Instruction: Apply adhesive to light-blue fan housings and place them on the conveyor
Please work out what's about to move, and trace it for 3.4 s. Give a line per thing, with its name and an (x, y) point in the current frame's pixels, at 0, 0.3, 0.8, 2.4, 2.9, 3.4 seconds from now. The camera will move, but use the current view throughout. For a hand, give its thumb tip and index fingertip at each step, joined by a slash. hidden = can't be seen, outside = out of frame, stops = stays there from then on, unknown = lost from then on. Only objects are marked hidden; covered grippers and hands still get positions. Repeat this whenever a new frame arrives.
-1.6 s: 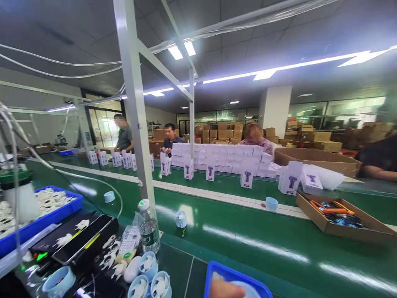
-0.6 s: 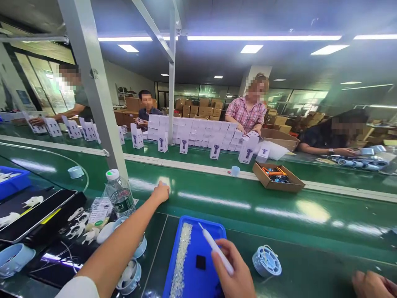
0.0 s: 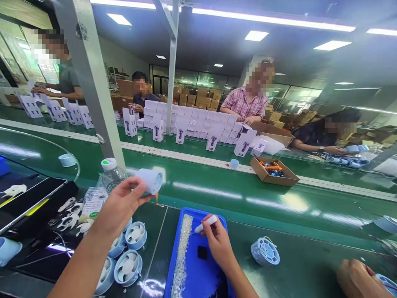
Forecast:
white pen-shaped tool: (206, 223) (206, 229) (237, 263) (184, 273) (193, 267) (264, 278)
light-blue fan housing: (150, 180) (130, 200) (131, 204) (168, 240) (210, 229) (265, 237)
left hand: (146, 179)/(146, 185) (119, 195)/(114, 199) (120, 200)/(128, 195) (163, 221)/(164, 232) (215, 219)/(195, 209) (259, 241)/(266, 229)
right hand: (205, 221)/(203, 224) (201, 224)/(203, 230) (236, 262)/(231, 259) (216, 271)/(215, 280) (342, 261)/(342, 272) (273, 255)/(269, 237)

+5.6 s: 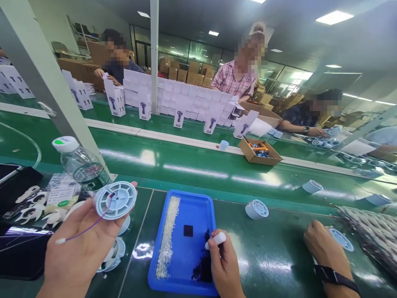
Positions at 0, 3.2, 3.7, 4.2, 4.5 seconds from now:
white pen-shaped tool: (216, 241) hidden hidden hidden (194, 212)
light-blue fan housing: (115, 200) hidden hidden (255, 230) (255, 230)
light-blue fan housing: hidden (121, 222) (120, 217) (117, 208) (104, 216)

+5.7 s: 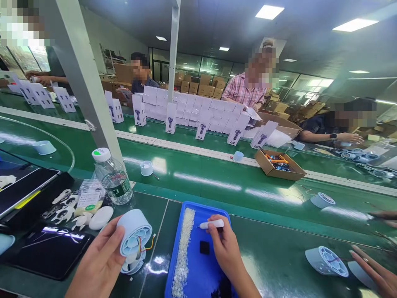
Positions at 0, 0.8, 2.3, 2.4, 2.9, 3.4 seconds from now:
white pen-shaped tool: (212, 224) (238, 261) (230, 246) (228, 247) (221, 258) (224, 237)
light-blue fan housing: (134, 232) (144, 227) (154, 241) (151, 244) (158, 253) (160, 258)
left hand: (130, 224)/(126, 215) (137, 220)/(133, 215) (151, 229)/(149, 221) (147, 231)/(147, 223) (153, 233)/(154, 234) (156, 241)/(153, 240)
right hand: (211, 224)/(209, 223) (238, 260)/(233, 253) (228, 243)/(226, 247) (224, 246)/(223, 247) (221, 256)/(218, 248) (224, 237)/(219, 235)

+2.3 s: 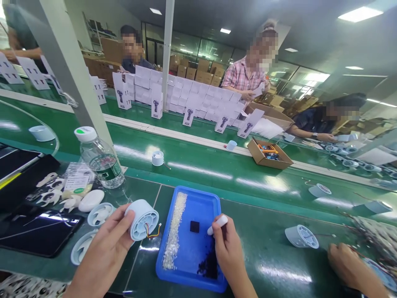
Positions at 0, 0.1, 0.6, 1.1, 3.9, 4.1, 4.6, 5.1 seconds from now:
white pen-shaped tool: (218, 224) (215, 225) (208, 234) (212, 217) hidden hidden (202, 213) (197, 218)
light-blue fan housing: (142, 219) (139, 222) (147, 230) (148, 234) hidden (266, 224) stops
light-blue fan housing: (158, 158) (158, 158) (158, 158) (158, 158) (158, 158) (158, 158) (174, 160) (107, 202)
left hand: (140, 209)/(139, 202) (136, 210)/(137, 205) (143, 213)/(144, 215) (145, 220)/(143, 219) unknown
right hand: (216, 222)/(214, 225) (212, 224)/(211, 225) (208, 232)/(206, 226) (213, 216)/(208, 215) (366, 247)/(357, 246) (375, 254)/(351, 246) (201, 212)/(198, 210) (193, 217)/(192, 220)

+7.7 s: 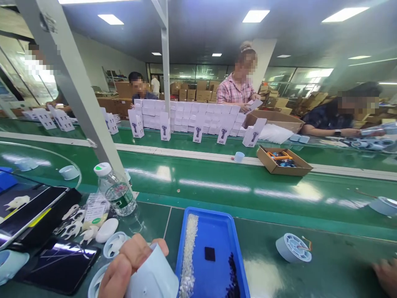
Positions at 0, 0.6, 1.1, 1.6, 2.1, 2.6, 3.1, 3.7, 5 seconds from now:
white pen-shaped tool: hidden outside (247, 253) (213, 238) (216, 234) (247, 259) (248, 260) (234, 261) hidden
light-blue fan housing: hidden (255, 221) (270, 228) stops
light-blue fan housing: (139, 265) (139, 265) (141, 259) (143, 254) (145, 238) (135, 238) (146, 243) (153, 248) (175, 258)

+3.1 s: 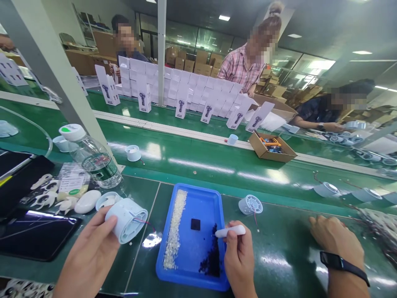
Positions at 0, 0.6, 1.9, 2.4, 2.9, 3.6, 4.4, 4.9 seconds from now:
white pen-shaped tool: (230, 232) (218, 233) hidden hidden (233, 244) (227, 237) (197, 215) (222, 234)
light-blue fan housing: (127, 219) (136, 225) (160, 234) (185, 215) (208, 197) (261, 225) stops
light-blue fan housing: (133, 152) (133, 152) (133, 152) (133, 152) (133, 152) (160, 153) (122, 202) (114, 214)
left hand: (118, 214)/(117, 203) (125, 216)/(127, 203) (155, 219)/(158, 225) unknown
right hand: (232, 230)/(228, 226) (216, 232)/(212, 229) unknown

